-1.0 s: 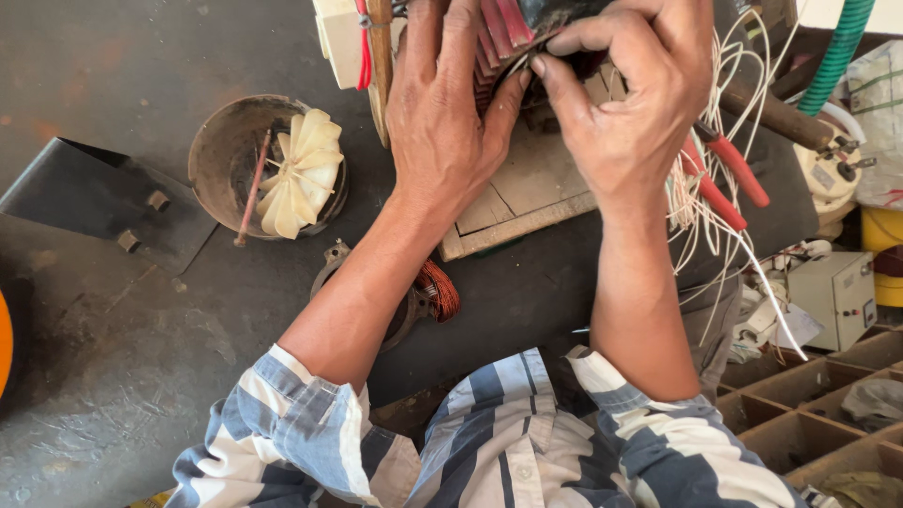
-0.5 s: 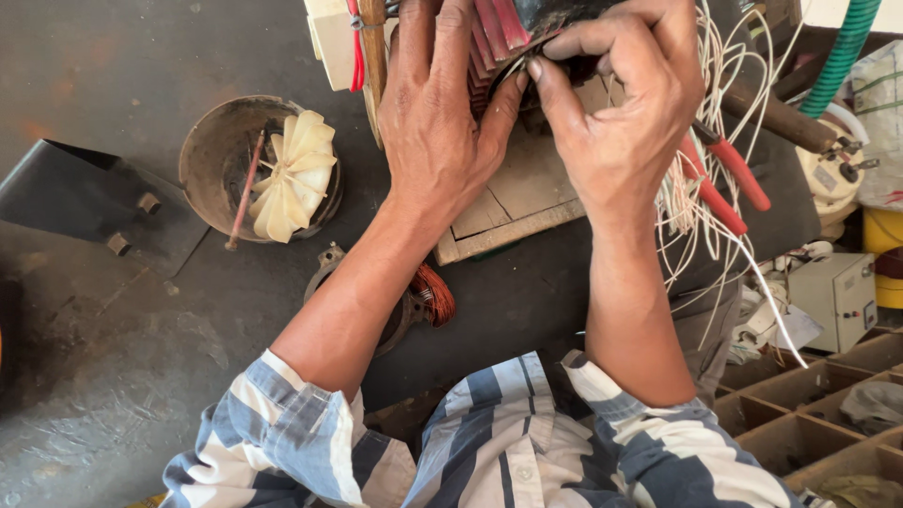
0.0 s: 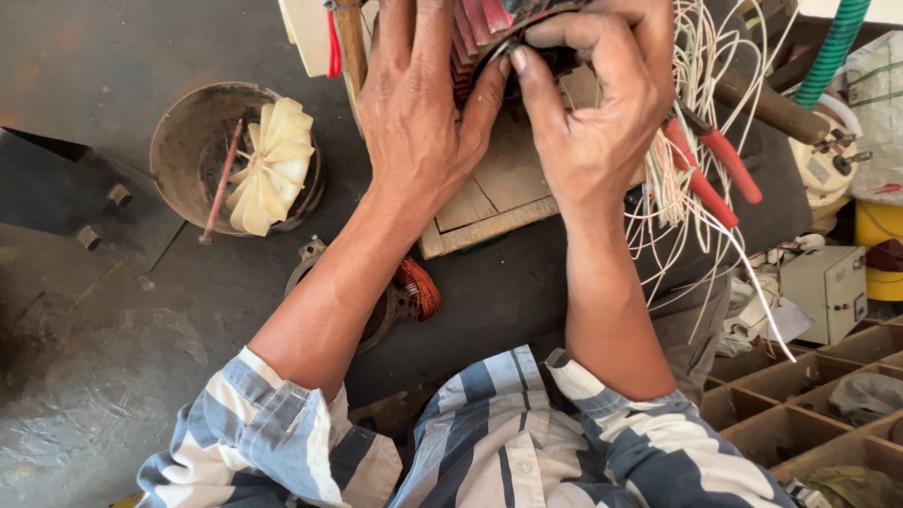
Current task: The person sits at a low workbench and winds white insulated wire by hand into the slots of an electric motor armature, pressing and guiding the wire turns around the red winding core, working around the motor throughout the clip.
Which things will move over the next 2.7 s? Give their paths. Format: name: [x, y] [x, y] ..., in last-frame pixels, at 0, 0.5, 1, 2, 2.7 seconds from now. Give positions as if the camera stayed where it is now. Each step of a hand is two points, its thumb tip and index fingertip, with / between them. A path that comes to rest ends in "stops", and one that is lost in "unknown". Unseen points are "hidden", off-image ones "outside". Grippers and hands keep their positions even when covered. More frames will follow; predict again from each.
left hand: [499, 62]/outside [485, 58]/outside [474, 56]/outside [471, 63]/outside [472, 65]/outside
right hand: [522, 48]/[543, 43] [535, 54]/[550, 44] [491, 101]/[507, 58] [487, 140]/[498, 65] [477, 146]/[504, 56]

